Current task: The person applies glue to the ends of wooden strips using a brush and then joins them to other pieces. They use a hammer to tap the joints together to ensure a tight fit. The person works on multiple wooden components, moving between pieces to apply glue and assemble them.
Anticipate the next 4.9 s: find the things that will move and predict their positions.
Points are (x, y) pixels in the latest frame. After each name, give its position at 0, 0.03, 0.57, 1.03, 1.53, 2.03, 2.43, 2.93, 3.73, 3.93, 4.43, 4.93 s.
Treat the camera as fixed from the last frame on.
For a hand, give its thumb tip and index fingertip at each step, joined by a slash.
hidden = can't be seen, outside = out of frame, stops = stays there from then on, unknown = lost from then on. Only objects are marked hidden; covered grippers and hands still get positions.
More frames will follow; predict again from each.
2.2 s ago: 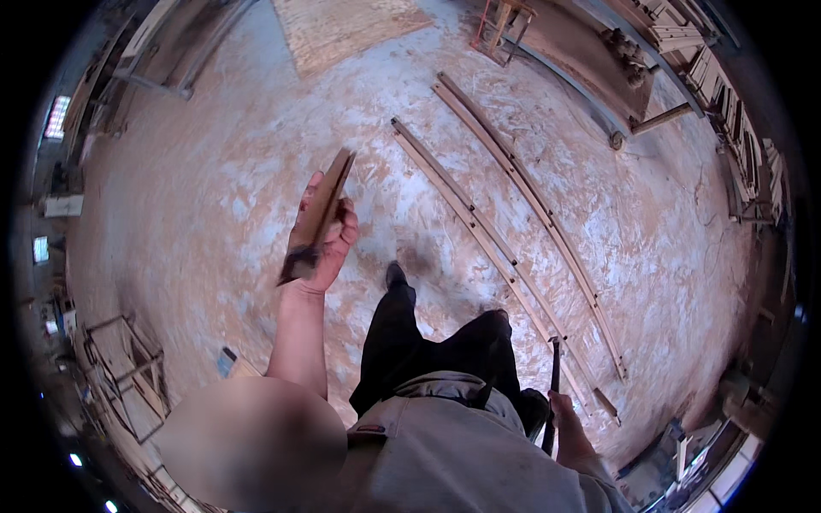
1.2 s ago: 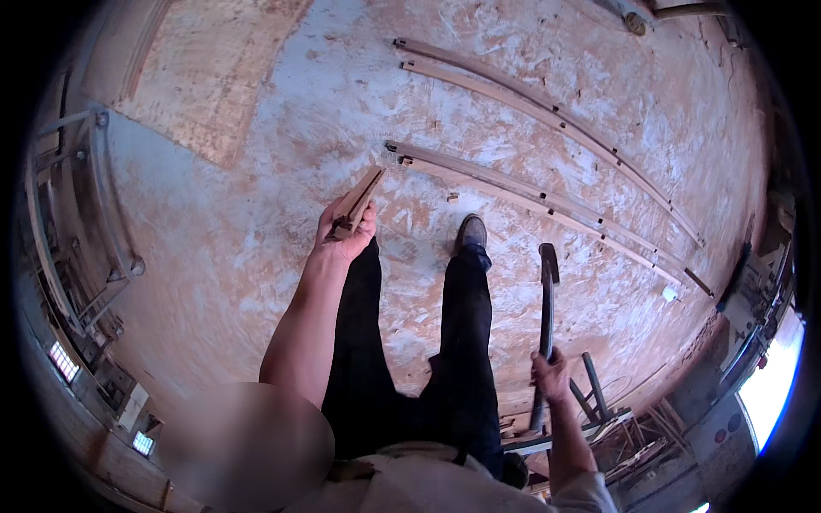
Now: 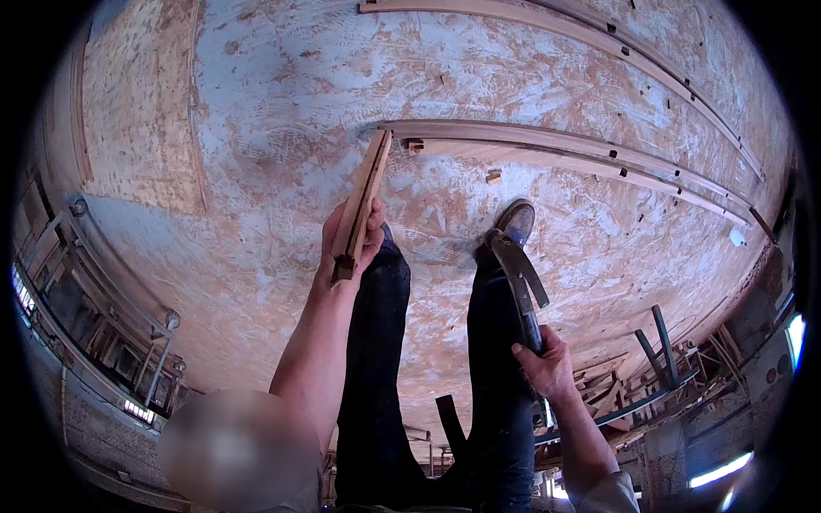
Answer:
short grooved wooden board: (362, 203) (362, 203) (360, 198) (371, 186) (366, 170) (372, 162) stops
claw hammer: (526, 312) (526, 312) (526, 312) (526, 314) (478, 302) (406, 256) (406, 256) (410, 256) (406, 250) (410, 241) (412, 240) (433, 288)
left hand: (351, 197)/(375, 196) (349, 197)/(374, 194) (348, 196)/(373, 185) (360, 178)/(384, 169) (352, 162)/(379, 156) (358, 163)/(378, 160) (356, 148)/(391, 160) (359, 143)/(384, 166) (359, 143)/(393, 157) (359, 142)/(382, 157) (362, 142)/(397, 160) (357, 141)/(394, 151)
right hand: (517, 347)/(525, 345) (517, 347)/(525, 345) (512, 346)/(521, 343) (514, 345)/(523, 341) (484, 336)/(497, 310) (428, 293)/(458, 276) (432, 296)/(458, 279) (438, 289)/(462, 269) (435, 286)/(462, 263) (437, 280)/(465, 259) (433, 275)/(466, 260) (459, 325)/(486, 302)

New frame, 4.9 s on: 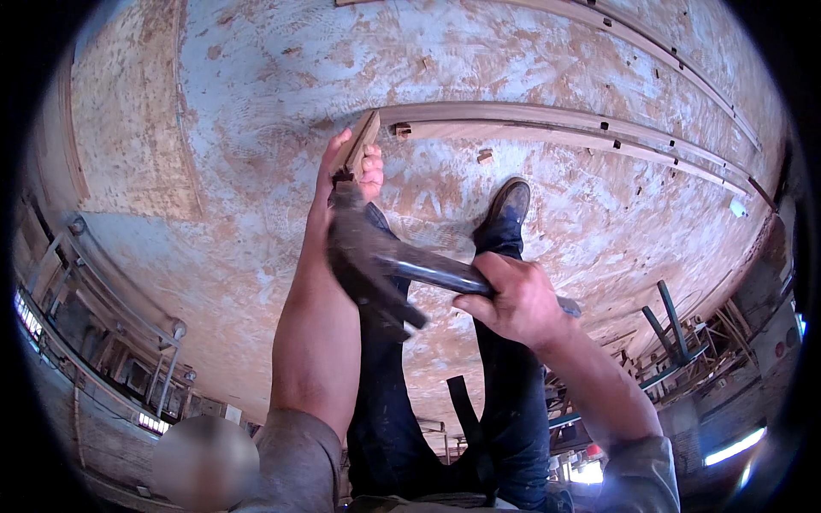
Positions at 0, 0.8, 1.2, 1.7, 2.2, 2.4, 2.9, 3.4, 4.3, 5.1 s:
claw hammer: (426, 267) (564, 389) (534, 427) (625, 402) (637, 411) (633, 396) (637, 380) (637, 384) hidden hidden
dark wooden strip with tenon ends: hidden hidden (690, 371) (690, 371) (690, 371) (690, 371) (690, 371) (687, 370) (735, 327) (765, 271)
left hand: (343, 129)/(380, 136) (334, 318)/(328, 325) (337, 352)/(327, 342) (684, 352)/(675, 338) (742, 297)/(735, 281) (757, 290)/(752, 287) (701, 350)/(706, 338) (686, 355)/(689, 345) (735, 325)/(734, 317) (754, 269)/(756, 257)
right hand: (454, 303)/(481, 278) (551, 398)/(558, 400) (517, 430)/(509, 441) (622, 410)/(607, 408) (632, 411)/(625, 417) (628, 400)/(619, 403) (628, 390)/(624, 392) (637, 394)/(630, 394) (708, 348)/(706, 347) (760, 266)/(757, 261)

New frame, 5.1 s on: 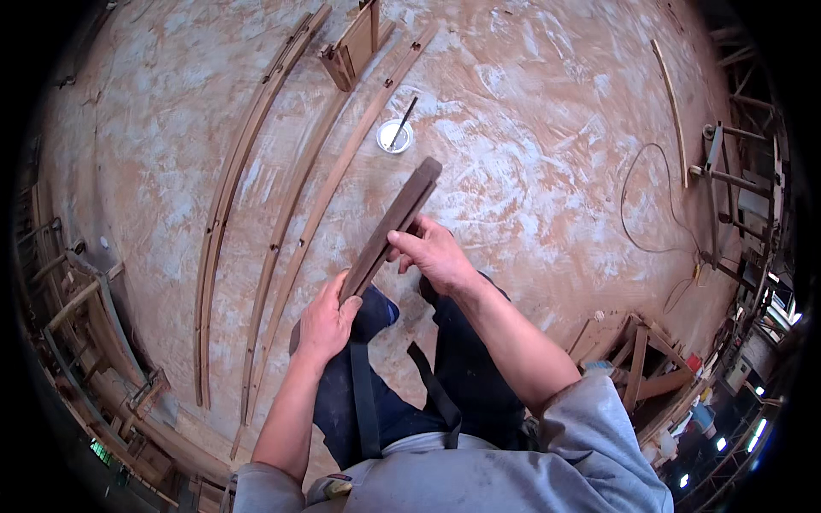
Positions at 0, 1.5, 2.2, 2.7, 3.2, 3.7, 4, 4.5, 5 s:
dark wooden strip with tenon ends: (375, 250) (310, 160) (324, 170) (321, 174) (318, 170) (309, 171) (308, 171) (305, 172) (315, 166)
thin glue brush: (403, 123) (432, 132) (427, 144) (420, 142) (425, 141) (415, 141) (427, 130) (415, 142) (419, 132)
left hand: (357, 303)/(345, 272) (324, 164)/(322, 160) (339, 172)/(338, 171) (335, 173)/(335, 168) (330, 172)/(330, 162) (325, 170)/(317, 151) (320, 172)/(314, 151) (312, 176)/(306, 156) (323, 171)/(317, 154)
right hand: (391, 235)/(386, 231) (448, 123)/(441, 130) (457, 140)/(447, 143) (447, 140)/(439, 142) (445, 143)/(435, 141) (441, 140)/(428, 142) (441, 125)/(431, 130) (422, 135)/(418, 143) (439, 126)/(429, 130)

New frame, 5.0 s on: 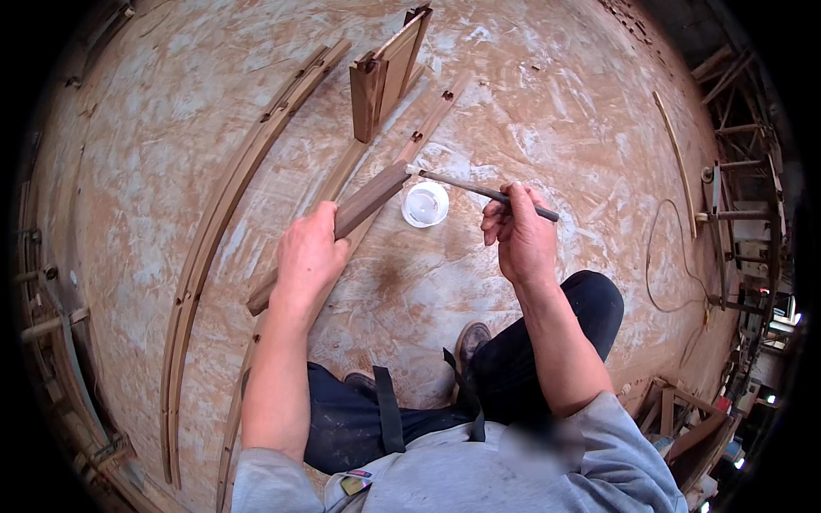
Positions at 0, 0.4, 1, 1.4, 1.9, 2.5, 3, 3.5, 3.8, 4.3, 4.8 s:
dark wooden strip with tenon ends: (333, 228) (335, 232) (324, 228) (323, 226) (336, 231) (362, 231) (354, 226) (363, 241) (335, 241) (268, 229) (268, 217)
thin glue brush: (484, 192) (479, 202) (492, 201) (483, 206) (494, 194) (433, 219) (451, 213) (473, 188) (475, 188) (438, 211) (491, 208)
left hand: (337, 240)/(330, 215) (340, 245)/(334, 216) (334, 239)/(335, 214) (332, 238)/(334, 208) (353, 244)/(346, 219) (376, 233)/(357, 217) (367, 230)/(348, 216) (377, 232)/(374, 238) (330, 210)/(344, 222) (231, 205)/(250, 201) (228, 188)/(242, 196)
right hand: (517, 184)/(500, 190) (503, 195)/(489, 201) (516, 192)/(500, 194) (514, 204)/(498, 205) (529, 192)/(509, 195) (435, 253)/(440, 227) (462, 238)/(462, 215) (519, 190)/(491, 189) (492, 177)/(479, 186) (438, 211)/(436, 211) (532, 203)/(518, 211)

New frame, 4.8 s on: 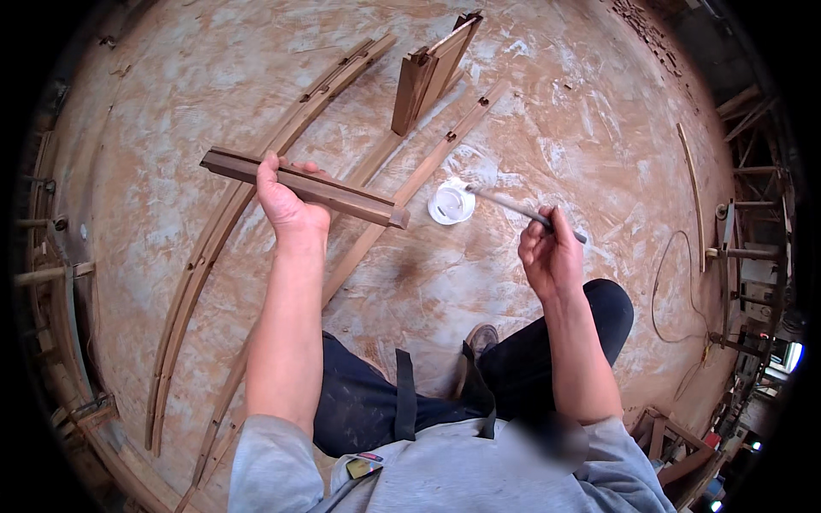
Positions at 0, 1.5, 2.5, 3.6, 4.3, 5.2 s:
dark wooden strip with tenon ends: (305, 187) (322, 186) (342, 183) (347, 183) (337, 182) (350, 185)
thin glue brush: (520, 209) (502, 246) (502, 242) (494, 235) (473, 207) (517, 217)
left hand: (270, 153)/(282, 163) (295, 163)/(302, 168) (325, 167)/(321, 164) (333, 166)/(336, 170) (316, 163)/(324, 171) (337, 161)/(340, 171)
right hand: (558, 209)/(544, 214) (534, 253)/(516, 248) (534, 260)/(517, 252) (503, 268)/(500, 253) (471, 201)/(473, 202) (545, 208)/(529, 216)

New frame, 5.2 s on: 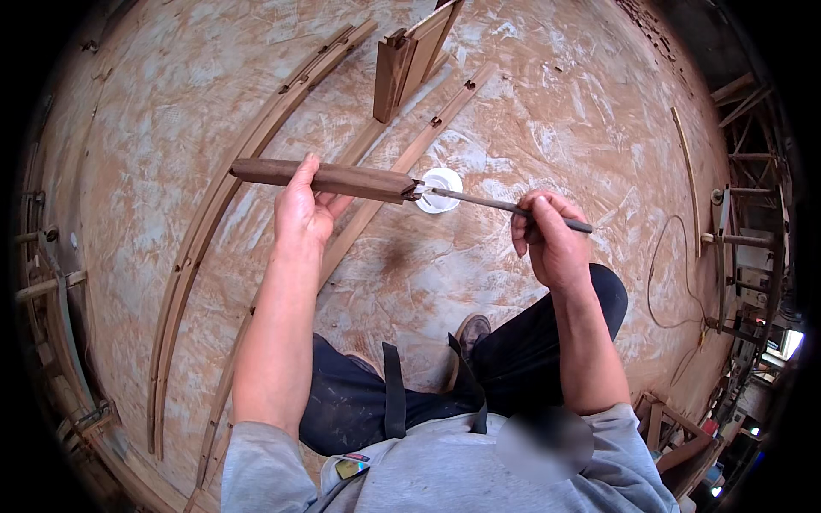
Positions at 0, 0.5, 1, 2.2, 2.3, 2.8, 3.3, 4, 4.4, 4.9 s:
dark wooden strip with tenon ends: (327, 178) (328, 183) (322, 183) (326, 185) (320, 183) (315, 182) (315, 174) (275, 171) (266, 184) (170, 214)
thin glue brush: (504, 206) (486, 235) (489, 238) (497, 203) (504, 208) (472, 234) (499, 213) (458, 193) (471, 193) (446, 201)
left hand: (312, 155)/(317, 165) (310, 159)/(315, 168) (303, 161)/(310, 169) (312, 157)/(321, 167) (307, 157)/(316, 167) (304, 155)/(312, 167) (291, 158)/(301, 160) (269, 178)/(271, 137) (223, 154)/(262, 146) (163, 197)/(157, 189)
right hand: (534, 197)/(517, 206) (508, 251)/(503, 244) (514, 250)/(504, 247) (532, 189)/(516, 200) (532, 202)/(516, 208) (486, 249)/(482, 242) (516, 221)/(505, 222) (484, 181)/(479, 185) (513, 171)/(512, 178) (475, 127)/(460, 125)

